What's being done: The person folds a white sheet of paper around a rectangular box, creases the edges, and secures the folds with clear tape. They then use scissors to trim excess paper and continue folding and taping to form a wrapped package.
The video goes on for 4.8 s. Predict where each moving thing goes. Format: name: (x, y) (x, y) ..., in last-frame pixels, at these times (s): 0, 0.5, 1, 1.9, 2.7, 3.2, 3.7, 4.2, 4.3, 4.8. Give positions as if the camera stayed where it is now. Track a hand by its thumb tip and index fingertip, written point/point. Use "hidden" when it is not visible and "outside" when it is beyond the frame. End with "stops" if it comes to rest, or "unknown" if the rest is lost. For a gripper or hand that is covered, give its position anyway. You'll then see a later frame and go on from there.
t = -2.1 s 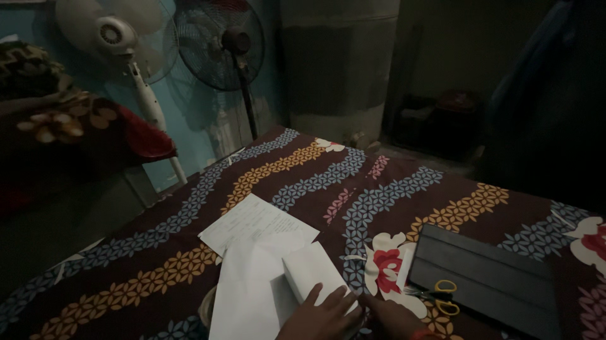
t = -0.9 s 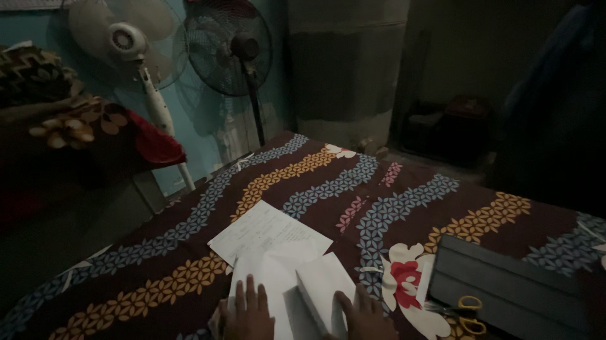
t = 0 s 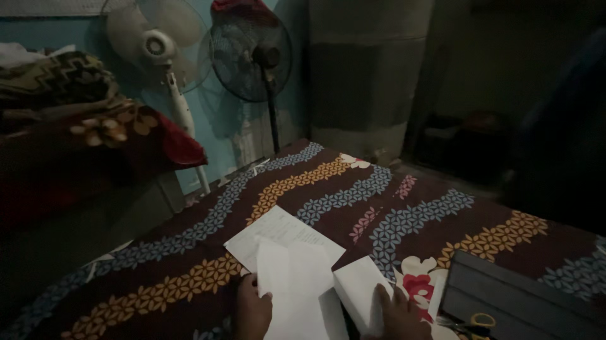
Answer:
rectangular phone box: (365, 293) (364, 297) (359, 303) (362, 300) (351, 308) (352, 307) (354, 315) outside outside (342, 324)
blank white wrapping paper: (294, 288) (296, 289) (299, 288) (295, 275) (293, 263) (308, 258) (301, 265) (298, 264) (299, 266) (304, 248)
left hand: (270, 294)/(260, 279) (265, 292)/(264, 284) (270, 286)/(264, 271) (266, 271)/(273, 255) (282, 291)/(284, 275) (306, 306)/(300, 297) (313, 305)/(300, 305) (285, 281)/(295, 268) (287, 281)/(295, 263) (284, 280)/(289, 253)
right hand: (368, 339)/(382, 289) outside/(376, 290) (389, 320)/(381, 296) (396, 318)/(392, 298) (405, 323)/(399, 297) (402, 289)/(401, 303) (391, 292)/(392, 305) (387, 329)/(393, 319) (388, 338)/(397, 320) outside/(370, 311)

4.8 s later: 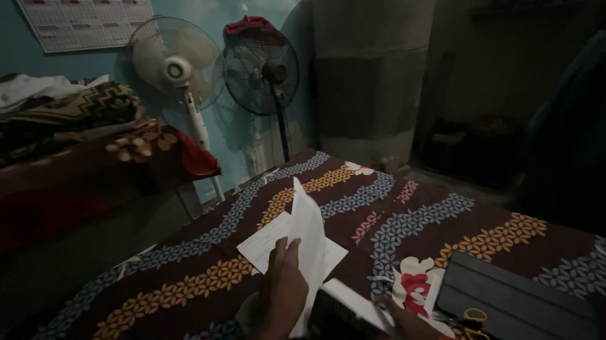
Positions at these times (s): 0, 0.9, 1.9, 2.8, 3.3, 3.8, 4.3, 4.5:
rectangular phone box: (348, 314) (361, 313) outside stops
blank white wrapping paper: (309, 241) (338, 251) (338, 306) (346, 309) (350, 313) (351, 315) (342, 315) (346, 312)
left hand: (292, 269)/(297, 246) (317, 250)/(312, 220) (316, 274)/(307, 253) (321, 286)/(315, 256) (323, 293)/(312, 262) (318, 304)/(311, 286) (300, 315)/(294, 280) (310, 320)/(291, 278)
right hand: (383, 332)/(378, 304) (388, 300)/(375, 268) (412, 328)/(382, 289) (414, 336)/(375, 285) outside/(391, 297) outside/(397, 303) outside/(392, 321) outside/(405, 331)

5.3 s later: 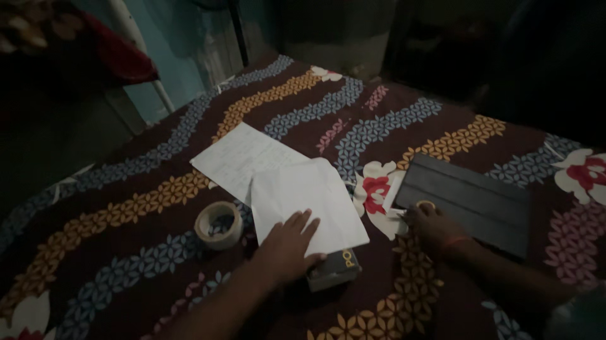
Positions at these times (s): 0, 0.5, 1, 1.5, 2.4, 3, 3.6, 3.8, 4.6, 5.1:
blank white wrapping paper: (308, 206) (306, 205) (306, 219) (312, 213) (316, 209) (296, 230) (287, 219) (294, 222) (305, 220) (308, 220)
yellow-handled scissors: (417, 212) (410, 215) (402, 220) (372, 204) (356, 231) (355, 240) (329, 283) (329, 280) stops
left hand: (323, 257)/(315, 220) (320, 247)/(312, 214) (285, 221)/(272, 198) (269, 228)/(263, 237) (314, 238)/(314, 244) (285, 242)/(275, 237) (287, 237)/(278, 239) (293, 241)/(284, 240) (308, 245)/(299, 241) (307, 245)/(295, 240)
right hand: (416, 235)/(412, 212) (411, 233)/(413, 235) (413, 228)/(408, 222) (369, 214)/(377, 196) (356, 229)/(370, 214) (356, 236)/(363, 221) (338, 281)/(323, 273) (338, 272)/(323, 273) (331, 267)/(323, 269) (335, 263)/(326, 269)

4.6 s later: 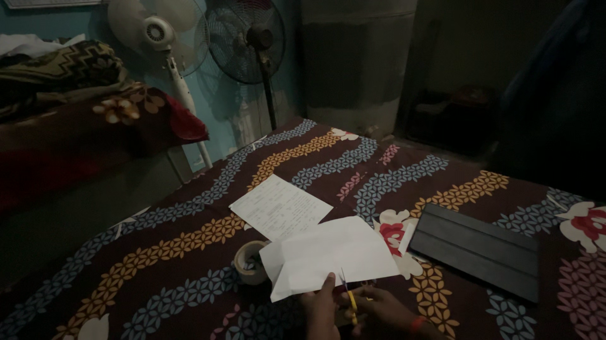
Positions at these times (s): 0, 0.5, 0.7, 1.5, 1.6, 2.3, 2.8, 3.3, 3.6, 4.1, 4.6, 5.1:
yellow-handled scissors: (350, 297) (352, 301) (351, 305) (350, 307) (350, 307) (349, 298) (349, 298) (349, 295) (354, 303) (412, 253) (406, 263) (401, 272)
left hand: (332, 277)/(323, 274) (331, 278)/(320, 274) (331, 279)/(318, 270) (331, 281)/(317, 274) (331, 281)/(320, 274) (332, 281)/(320, 274) (332, 283)/(328, 278) (332, 284)/(327, 280) (331, 286)/(320, 276) (330, 286)/(322, 283) (326, 277)/(330, 318) (335, 280)/(315, 261)
right hand: (353, 297)/(345, 300) (356, 294)/(348, 301) (356, 300)/(347, 304) (351, 308)/(346, 308) (350, 308)/(346, 306) (352, 294)/(345, 296) (347, 291)/(342, 297) (346, 289)/(344, 296) (351, 297)/(354, 308) (413, 260)/(418, 259) (413, 270)/(414, 268) (389, 297)/(384, 282)

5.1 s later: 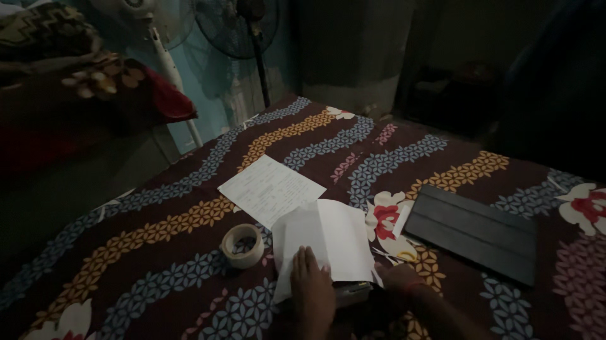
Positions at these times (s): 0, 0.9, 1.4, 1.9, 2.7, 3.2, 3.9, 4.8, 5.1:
blank white wrapping paper: (327, 246) (334, 249) (326, 242) (329, 239) (336, 247) (336, 250) (342, 254) stops
left hand: (327, 265)/(306, 246) (315, 236)/(308, 224) (304, 199)/(303, 202) (315, 204)/(310, 211) (315, 210)/(311, 215) (318, 214)/(312, 216) (325, 217)/(315, 219) stops
right hand: (381, 281)/(376, 266) (370, 233)/(370, 234) (342, 205)/(335, 202) (333, 205)/(330, 203) (348, 209)/(351, 219) (349, 217)/(351, 227) (350, 224)/(351, 225) (371, 231)/(373, 240) (373, 219)/(373, 226)

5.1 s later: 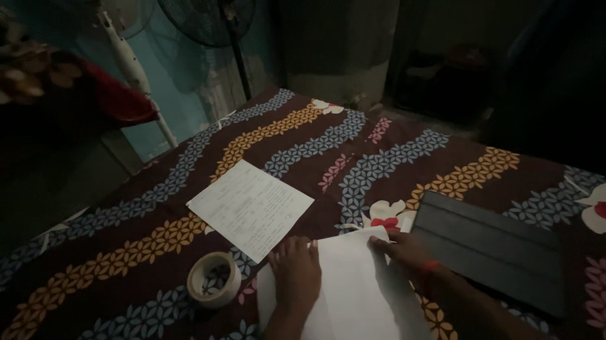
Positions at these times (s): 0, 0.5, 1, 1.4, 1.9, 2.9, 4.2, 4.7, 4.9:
blank white wrapping paper: (343, 288) (344, 288) (349, 282) (342, 272) (340, 278) (339, 280) (310, 287) (312, 289) (319, 291)
left hand: (314, 241)/(307, 242) (310, 242)/(307, 248) (310, 237)/(299, 231) (307, 240)/(289, 225) (304, 245)/(290, 231) (303, 245)/(288, 233) (289, 279)/(269, 265) (310, 293)/(281, 256) (326, 293)/(308, 258)
right hand: (375, 240)/(374, 245) (377, 247)/(375, 250) (384, 259)/(396, 261) (374, 246)/(376, 243) (372, 249)/(372, 235) (383, 275)/(388, 267) (350, 317)/(360, 277) (344, 309)/(368, 268) (348, 300)/(355, 250)

